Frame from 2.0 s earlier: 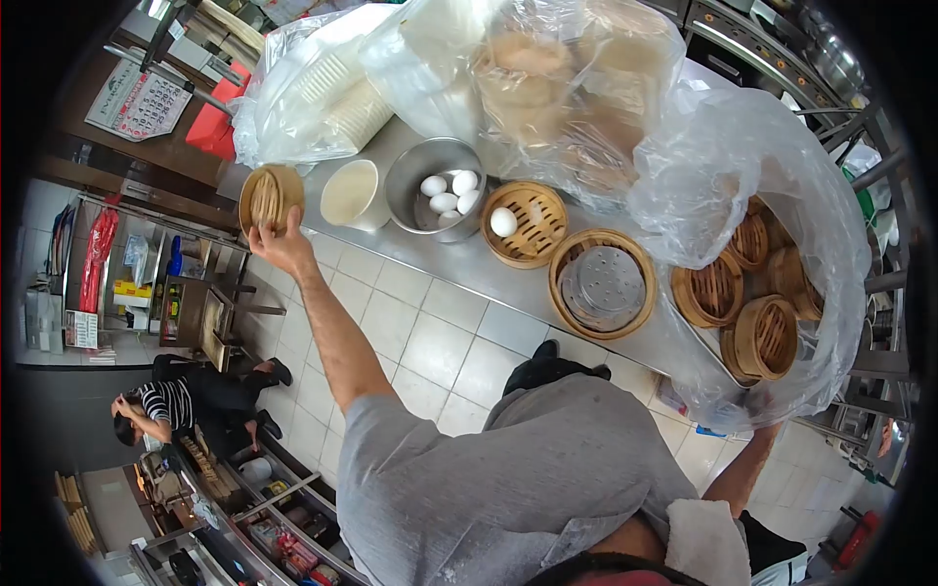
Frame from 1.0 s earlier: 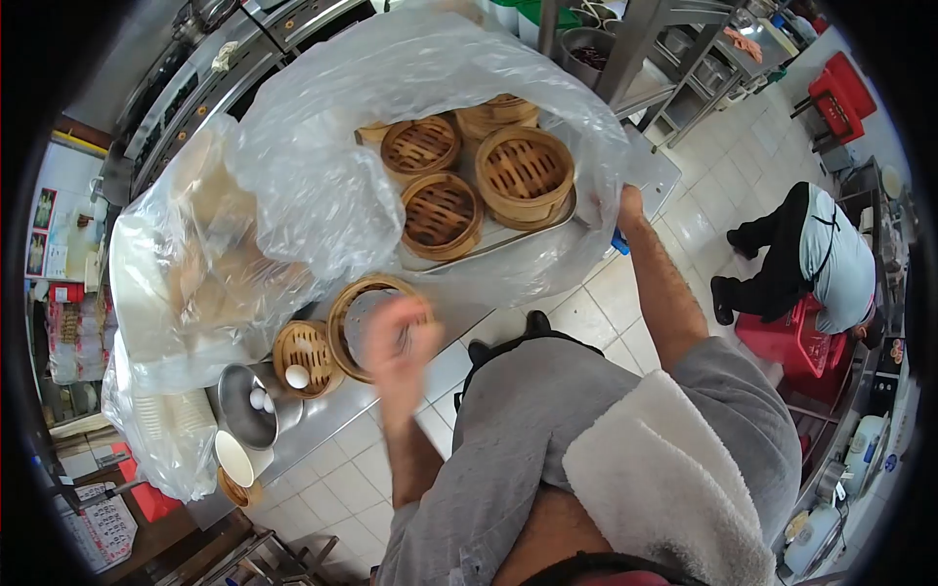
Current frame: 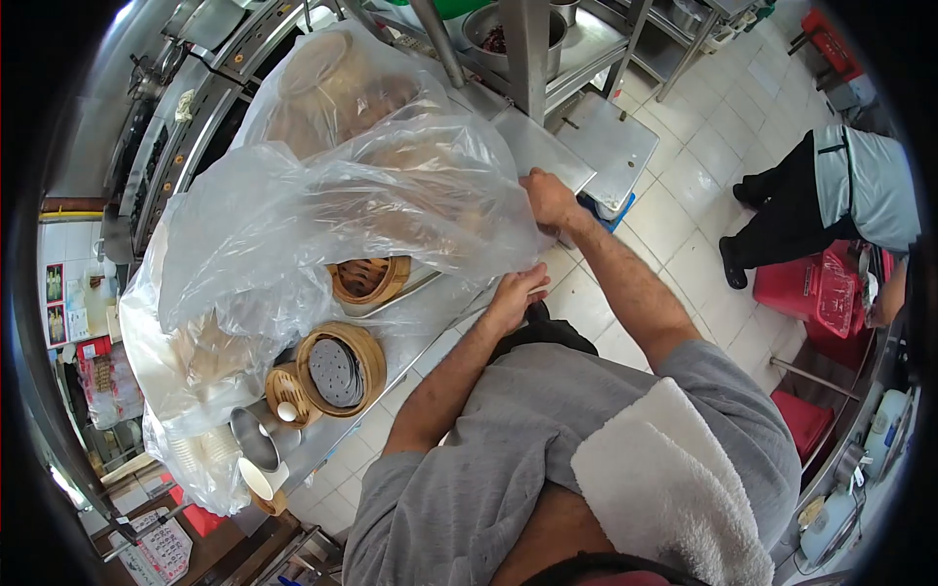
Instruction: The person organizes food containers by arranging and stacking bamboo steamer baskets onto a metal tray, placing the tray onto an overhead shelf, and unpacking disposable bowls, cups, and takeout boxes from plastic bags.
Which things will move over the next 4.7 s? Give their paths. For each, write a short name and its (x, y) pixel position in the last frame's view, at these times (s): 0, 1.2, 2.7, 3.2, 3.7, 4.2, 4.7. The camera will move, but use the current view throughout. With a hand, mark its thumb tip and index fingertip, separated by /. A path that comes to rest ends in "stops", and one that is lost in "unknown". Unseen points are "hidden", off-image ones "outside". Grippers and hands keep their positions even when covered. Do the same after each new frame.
large bamboo steamer holding metal liners: (340, 369) (340, 369) (368, 382) (508, 358) (609, 255) (564, 173) (530, 156)
stack of perforated metal discs: hidden (583, 273) (350, 384) (484, 349) (600, 232) (552, 154) (511, 139)
metal tray of bamboo steamers: (384, 281) (384, 281) (384, 281) (384, 281) (398, 249) (404, 302) (382, 323)
large clear plastic bag: (374, 212) (288, 258) (353, 280) stops
left hand: (542, 266)/(543, 266) (406, 287)/(430, 276) (280, 402)/(268, 392) (386, 319)/(369, 312) (382, 315)/(369, 318) (396, 364)/(382, 368) (501, 334)/(499, 319)
right hand: (521, 206)/(522, 193) (596, 264)/(594, 213) (394, 382)/(384, 354) (569, 369)/(558, 318) (664, 284)/(659, 253) (606, 190)/(602, 173) (568, 155)/(565, 140)

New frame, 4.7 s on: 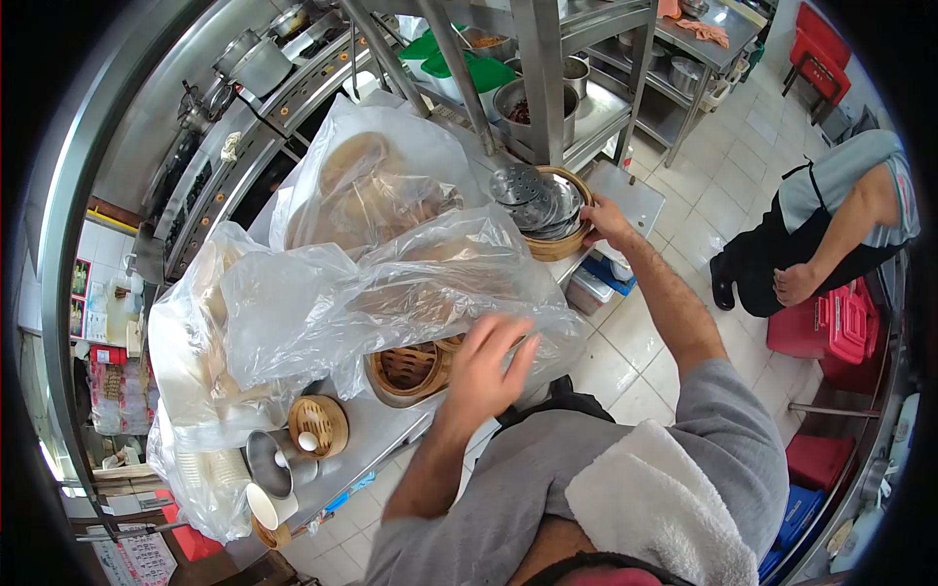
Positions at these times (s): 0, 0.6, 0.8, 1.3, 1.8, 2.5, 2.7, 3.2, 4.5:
metal tray of bamboo steamers: (425, 359) (425, 359) (425, 359) (425, 359) (425, 359) (429, 332) (436, 349) (469, 364) (457, 354)
short stack of bamboo steamer baskets: hidden hidden hidden hidden hidden hidden hidden (424, 269) (425, 209)
large clear plastic bag: (396, 300) (396, 300) (396, 300) (401, 317) (338, 269) (325, 288) (317, 292) (333, 271) (277, 327)
left hand: (529, 341)/(527, 326) (534, 185)/(506, 165) (555, 198)/(519, 168) (492, 409)/(502, 370) (327, 267)/(315, 217) (421, 309)/(389, 223) (412, 318)/(375, 236) (372, 250)/(378, 212) (334, 365)/(320, 341)
right hand: (581, 212)/(579, 200) (563, 237)/(588, 203) (564, 240)/(589, 203) (603, 281)/(597, 278) (488, 360)/(493, 352) (483, 381)/(499, 360) (501, 404)/(512, 388) (557, 435)/(568, 418) (598, 411)/(585, 398)

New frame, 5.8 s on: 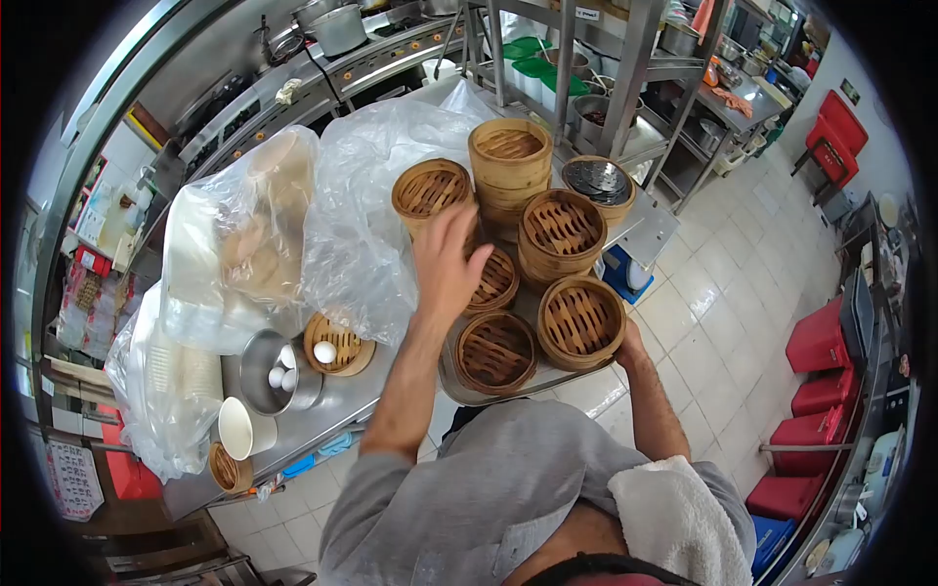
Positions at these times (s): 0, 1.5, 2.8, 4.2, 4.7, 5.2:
metal tray of bamboo steamers: (520, 278) (509, 267) (533, 327) outside hidden hidden
short stack of bamboo steamer baskets: (510, 152) (480, 266) (490, 294) hidden hidden hidden
left hand: (487, 249)/(470, 210) (440, 367)/(430, 359) (466, 445)/(459, 408) unknown
right hand: (611, 306)/(599, 303) (609, 306)/(597, 301) (643, 334)/(630, 331) unknown

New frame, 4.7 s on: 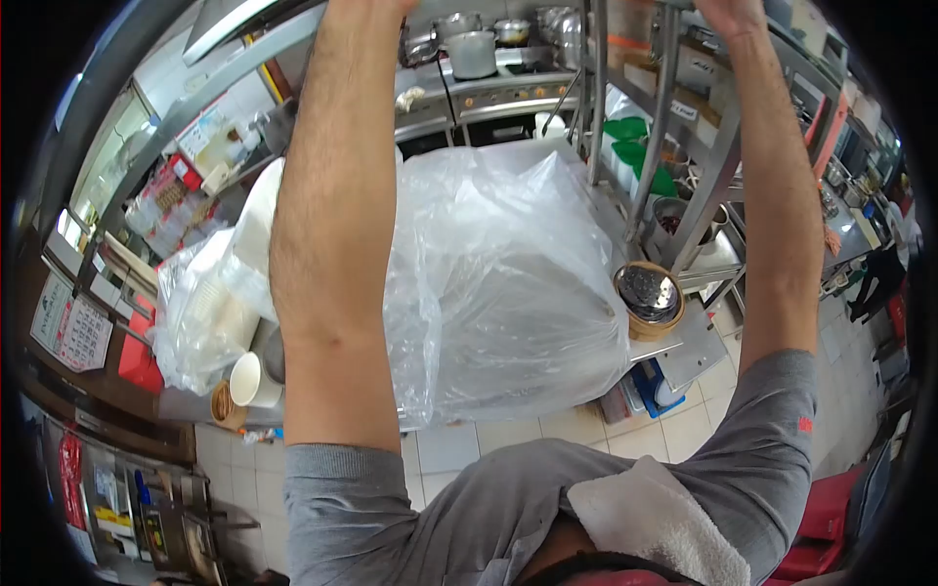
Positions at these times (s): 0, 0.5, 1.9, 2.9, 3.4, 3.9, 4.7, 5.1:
large clear plastic bag: (498, 286) (498, 286) (272, 519) (197, 548) (121, 476) (82, 377) (101, 399) (81, 406)
crumpled clear plastic bag: hidden hidden (172, 354) (172, 354) (172, 354) (172, 354) (115, 377) (98, 354)

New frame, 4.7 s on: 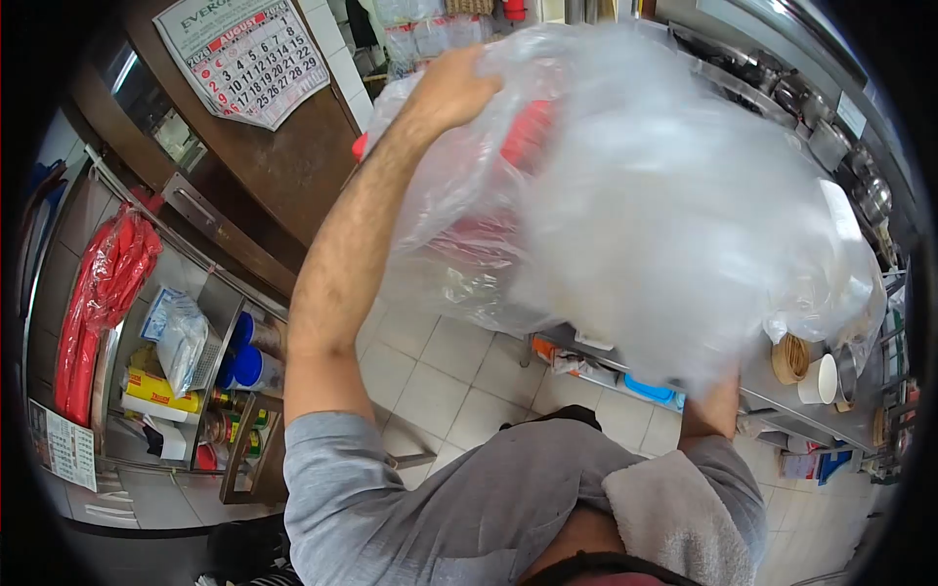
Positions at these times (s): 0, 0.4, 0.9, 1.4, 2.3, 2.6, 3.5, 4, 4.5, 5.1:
large clear plastic bag: (469, 190) (444, 172) (478, 119) (504, 116) (600, 145) stops
crumpled clear plastic bag: (667, 205) (496, 80) (508, 57) (531, 58) hidden hidden hidden hidden hidden hidden
plastic bag of disposable bowls and cups: (813, 271) (813, 271) (813, 271) (813, 271) (817, 275) (825, 283) (833, 282) (828, 286) stops
left hand: (491, 83)/(480, 60) outside (469, 123)/(452, 100) (477, 148)/(450, 121) (784, 344)/(789, 331) (784, 351)/(782, 341) (786, 344)/(789, 337) (796, 346)/(798, 338) (790, 361)/(793, 347) (797, 364)/(799, 356)
right hand: (677, 251)/(675, 214) (510, 100)/(493, 69) (484, 98)/(482, 72) (645, 231)/(644, 224) (781, 351)/(788, 350) (784, 353)/(792, 351) (793, 347)/(801, 343) (804, 358)/(808, 347) (805, 361)/(816, 347) (793, 370)/(805, 354)

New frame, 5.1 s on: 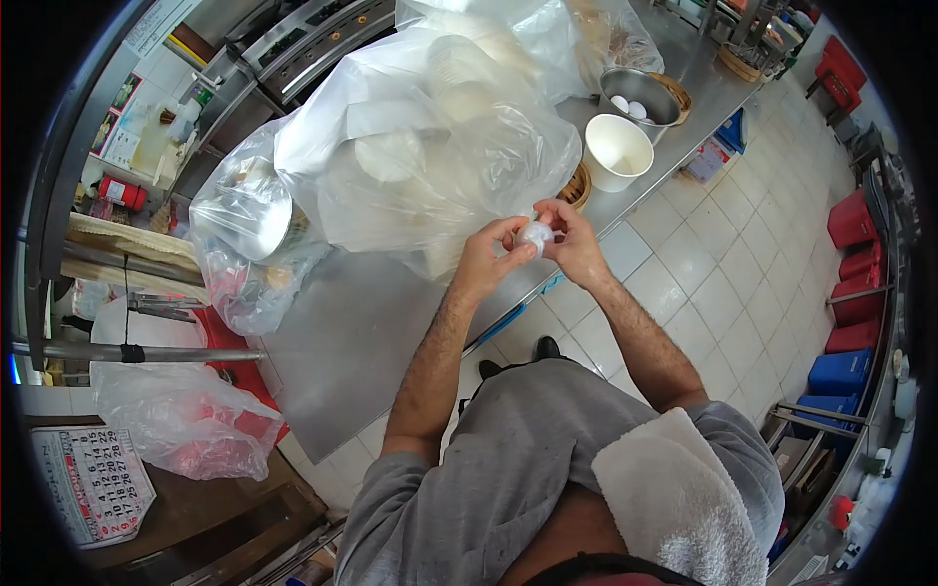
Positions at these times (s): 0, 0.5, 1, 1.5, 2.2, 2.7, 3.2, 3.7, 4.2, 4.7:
plastic bag of disposable bowls and cups: (432, 154) (431, 152) (433, 151) (430, 152) (428, 155) (430, 184) (427, 189) (417, 184) (412, 183) (426, 160)
left hand: (529, 249)/(526, 229) (522, 259)/(512, 226) (526, 257)/(519, 233) (518, 245)/(507, 228) (460, 248)/(454, 236) (338, 335)/(327, 329) (447, 316)/(441, 290) (384, 298)/(374, 285) (474, 233)/(478, 220) (463, 147)/(453, 134)
right hand: (539, 248)/(535, 211) (543, 249)/(544, 228) (541, 248)/(535, 230) (539, 244)/(540, 225) (530, 232)/(531, 212) (643, 165)/(645, 163) (512, 302)/(503, 285) (553, 229)/(542, 193) (536, 159)/(490, 94) (510, 236)/(463, 218)

